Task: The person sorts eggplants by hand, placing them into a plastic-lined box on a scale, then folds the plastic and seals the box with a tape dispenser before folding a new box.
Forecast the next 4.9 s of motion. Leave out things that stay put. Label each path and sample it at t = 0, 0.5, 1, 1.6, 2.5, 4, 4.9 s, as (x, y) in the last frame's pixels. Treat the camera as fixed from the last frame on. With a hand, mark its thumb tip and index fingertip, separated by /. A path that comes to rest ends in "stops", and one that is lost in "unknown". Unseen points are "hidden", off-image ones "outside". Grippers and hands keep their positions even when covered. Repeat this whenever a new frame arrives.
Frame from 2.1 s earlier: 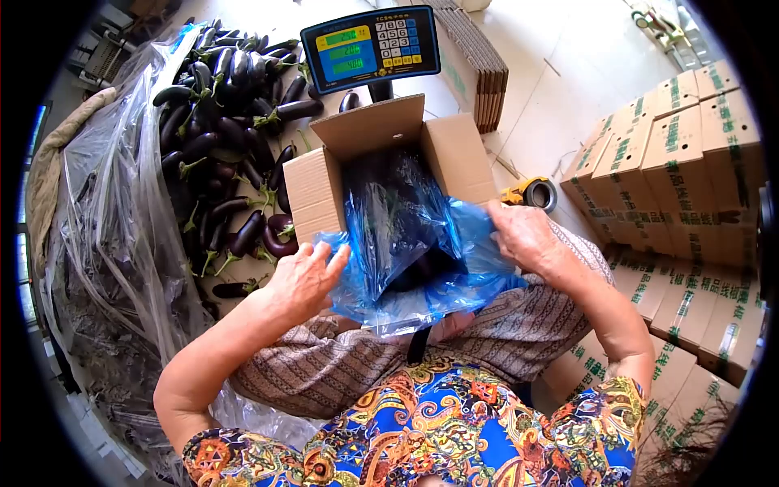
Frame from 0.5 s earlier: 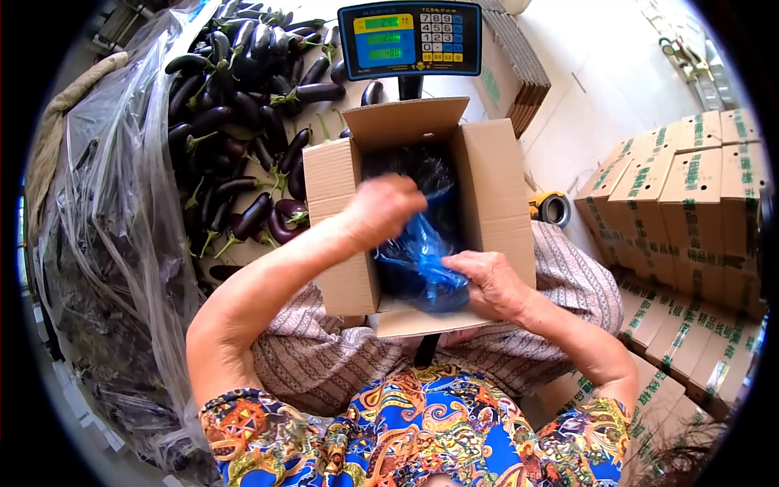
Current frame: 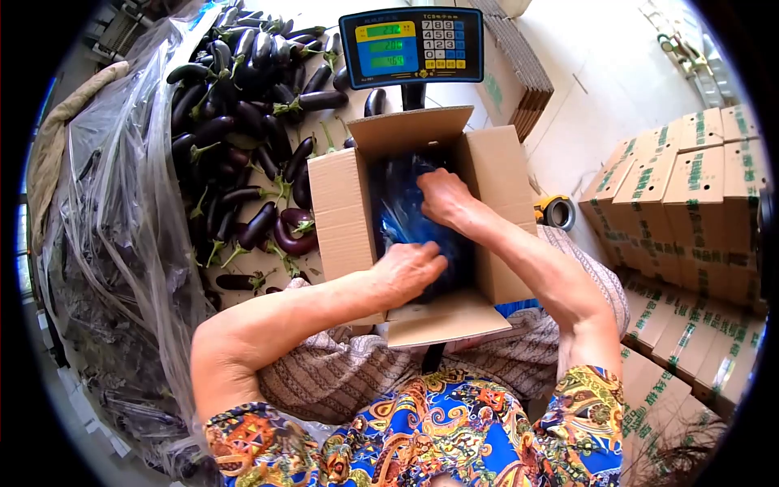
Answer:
brown cardboard box with green print: (420, 225) (420, 225) (420, 225) (420, 225) (422, 236) (402, 231) (412, 210)
blue plastic liner bag: (416, 225) (417, 219) (423, 233) (422, 230) (417, 249) (404, 241) hidden
left hand: (423, 274)/(430, 268) (444, 318)/(446, 313) (441, 223)/(450, 219) (421, 235)/(423, 232) (394, 210)/(403, 178) (392, 216)/(380, 156) (414, 187)/(403, 141)
right hand: (429, 200)/(426, 194) (413, 256)/(418, 252) (425, 269)/(424, 261) (432, 194)/(426, 174) (426, 227)/(421, 207) (434, 323)/(440, 251) (417, 294)/(435, 230)

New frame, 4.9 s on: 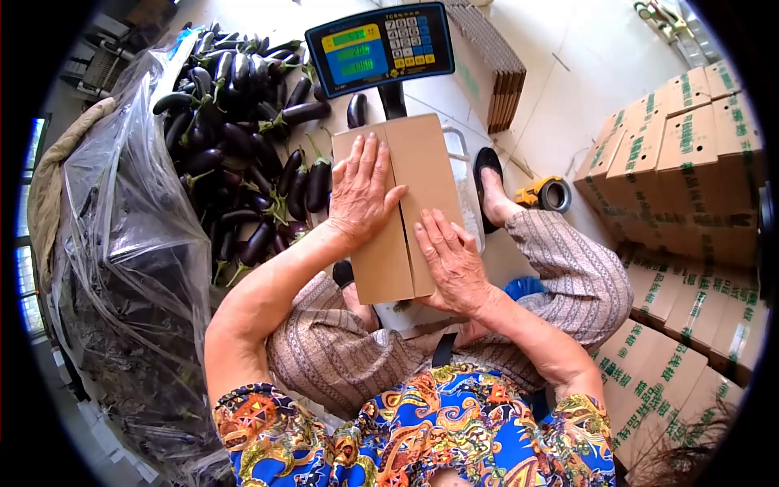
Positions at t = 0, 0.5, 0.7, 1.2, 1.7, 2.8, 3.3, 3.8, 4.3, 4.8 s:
brown cardboard box with green print: (399, 209) (400, 207) (406, 206) (393, 208) (394, 212) (413, 208) (423, 204) stops
yellow tape dispenser: (543, 195) (543, 195) (543, 195) (543, 195) (540, 215) (470, 148) (431, 171) (385, 192) (386, 204) (381, 201)
left hand: (397, 187)/(381, 143) (410, 168)/(398, 132) (411, 167)/(403, 129) (403, 156)/(401, 121) (398, 147)/(398, 115) (401, 146)/(390, 114) (323, 160)/(371, 158) (342, 167)/(350, 178) (279, 214)/(286, 229) (341, 205)/(339, 212)
right hand: (412, 291)/(422, 227) (424, 307)/(428, 233) (522, 237)/(539, 170) (560, 208)/(568, 195) (554, 208)/(551, 199) (472, 198)/(483, 139) (443, 211)/(445, 159) (423, 214)/(399, 159) (438, 220)/(415, 171) (434, 216)/(413, 170)

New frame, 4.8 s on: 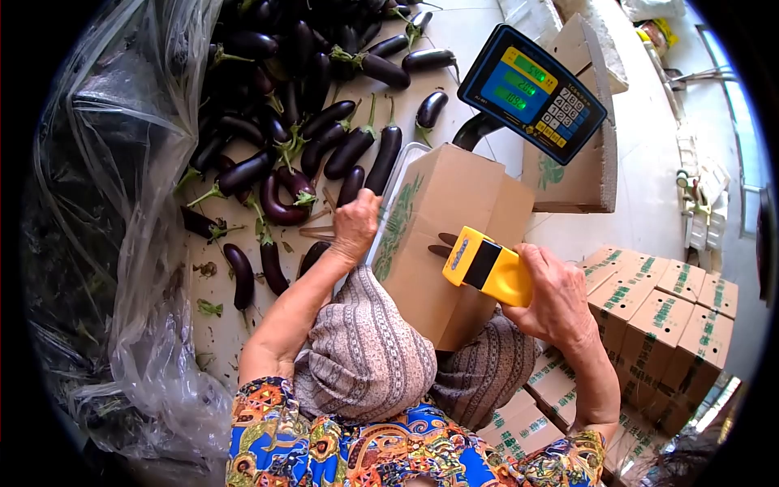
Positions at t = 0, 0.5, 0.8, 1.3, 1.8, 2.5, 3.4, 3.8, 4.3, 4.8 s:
brown cardboard box with green print: (448, 241) (448, 241) (461, 253) (450, 251) (447, 252) (451, 256) (451, 246) stops
yellow tape dispenser: (488, 267) (493, 271) (498, 274) (497, 270) (496, 268) (522, 284) (654, 318) (645, 313) (547, 287) (525, 276)
left hand: (380, 199)/(372, 205) (392, 205)/(390, 201) (506, 194)/(506, 149) (481, 190)/(492, 163) (486, 203)/(496, 158) (492, 204)/(494, 162) (594, 221)/(586, 238) (497, 233)/(492, 238) (359, 193)/(360, 193) (396, 210)/(396, 211)
right hand: (509, 299)/(521, 252) (510, 297)/(524, 256) (511, 301)/(527, 260) (511, 291)/(525, 263) (511, 289)/(524, 253) (538, 300)/(548, 267) (627, 343)/(645, 296) (605, 347)/(631, 298) (545, 310)/(562, 268) (530, 299)/(541, 262)

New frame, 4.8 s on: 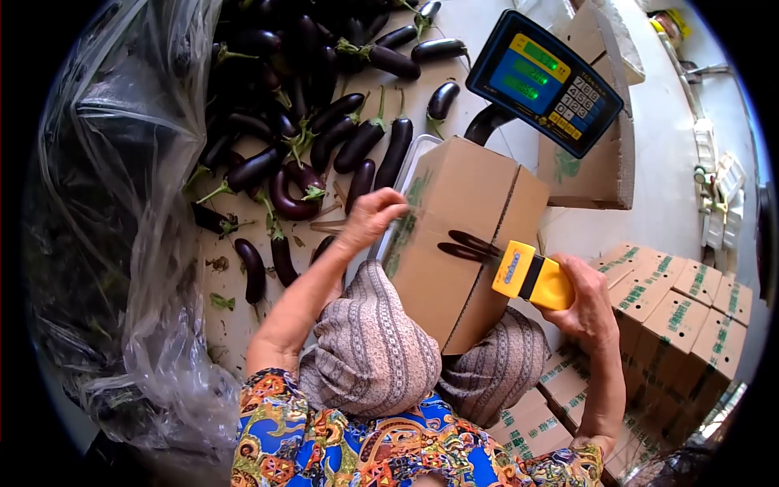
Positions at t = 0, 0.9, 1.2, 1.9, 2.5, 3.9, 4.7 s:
brown cardboard box with green print: (460, 239) (466, 239) (474, 248) (468, 250) (481, 252) (470, 254) (471, 255)
left hand: (403, 205)/(404, 205) (415, 165)/(413, 145) (528, 201)/(537, 165) (510, 181)/(517, 167) (501, 204)/(519, 156) (502, 212)/(513, 165) (506, 217)/(530, 174)

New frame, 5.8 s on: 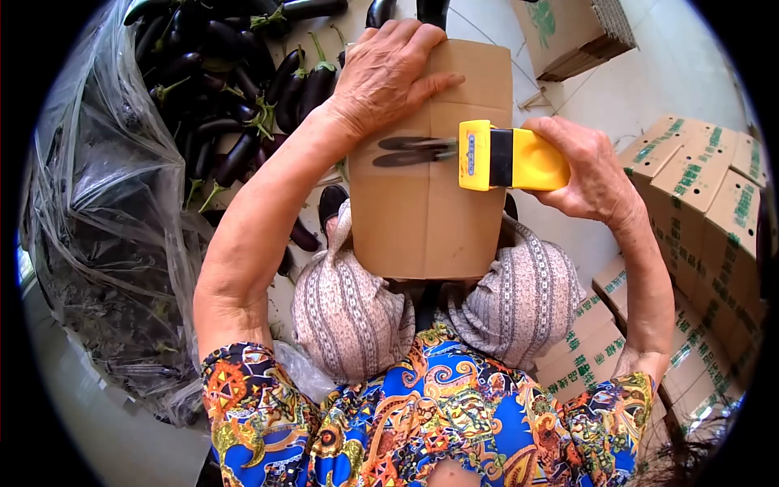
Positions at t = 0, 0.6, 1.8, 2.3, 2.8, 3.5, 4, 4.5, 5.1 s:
yellow tape dispenser: (511, 157) (506, 157) (519, 166) (545, 166) (547, 166) (544, 165) (551, 168) (527, 162) (465, 159)
left hand: (452, 77)/(438, 37) (450, 62)/(439, 33) (448, 65)/(433, 40) (452, 81)/(440, 54) (440, 220)/(442, 208) (450, 128)/(443, 60) (458, 130)/(446, 63) (358, 133)/(388, 131) (323, 100)/(357, 96)
right hand: (538, 178)/(530, 126) (531, 174)/(528, 123) (544, 184)/(538, 135) (561, 186)/(561, 144) (561, 185)/(562, 142) (554, 183)/(555, 141) (558, 182)/(561, 146) (533, 178)/(535, 145) (518, 191)/(515, 144)

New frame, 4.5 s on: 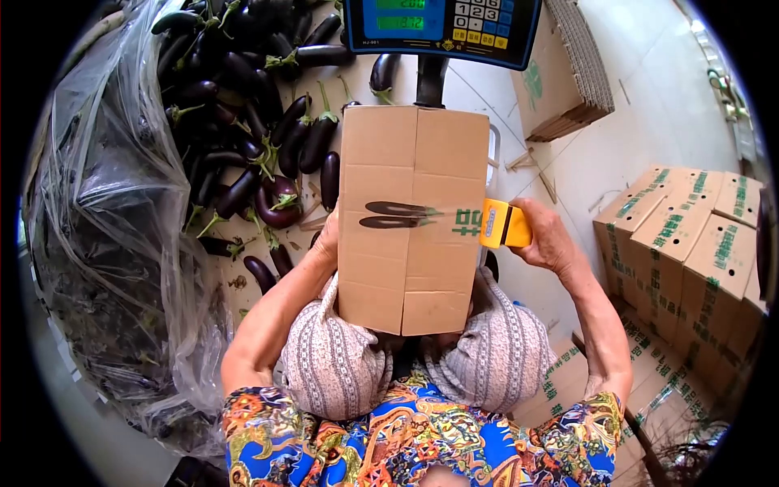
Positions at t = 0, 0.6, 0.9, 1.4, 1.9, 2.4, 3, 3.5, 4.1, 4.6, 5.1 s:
brown cardboard box with green print: (411, 219) (416, 212) (399, 210) (386, 203) (388, 203) (388, 206) (394, 208) (418, 211) (387, 204) (379, 198) (379, 197)
yellow tape dispenser: (505, 225) (444, 225) (383, 205) (470, 237) (503, 242) (512, 250) (487, 238) (452, 226) (406, 215) (525, 250) (531, 259)
left hand: (354, 188)/(381, 188) (325, 154)/(356, 152) (351, 161)/(341, 139) (331, 158)/(325, 141) (328, 156)/(336, 155) (326, 158)/(335, 158) (331, 160)/(354, 169) (347, 150)/(368, 144) (328, 155)/(338, 139) (322, 154)/(329, 143) (320, 154)/(329, 148)
right hand: (510, 239)/(513, 209) (489, 255)/(488, 214) (423, 235)/(430, 191) (496, 266)/(511, 229) (509, 261)/(523, 234) (529, 272)/(539, 238) (493, 250)/(499, 221) (499, 258)/(507, 224) (449, 253)/(468, 206) (524, 267)/(545, 245) (533, 274)/(548, 256)

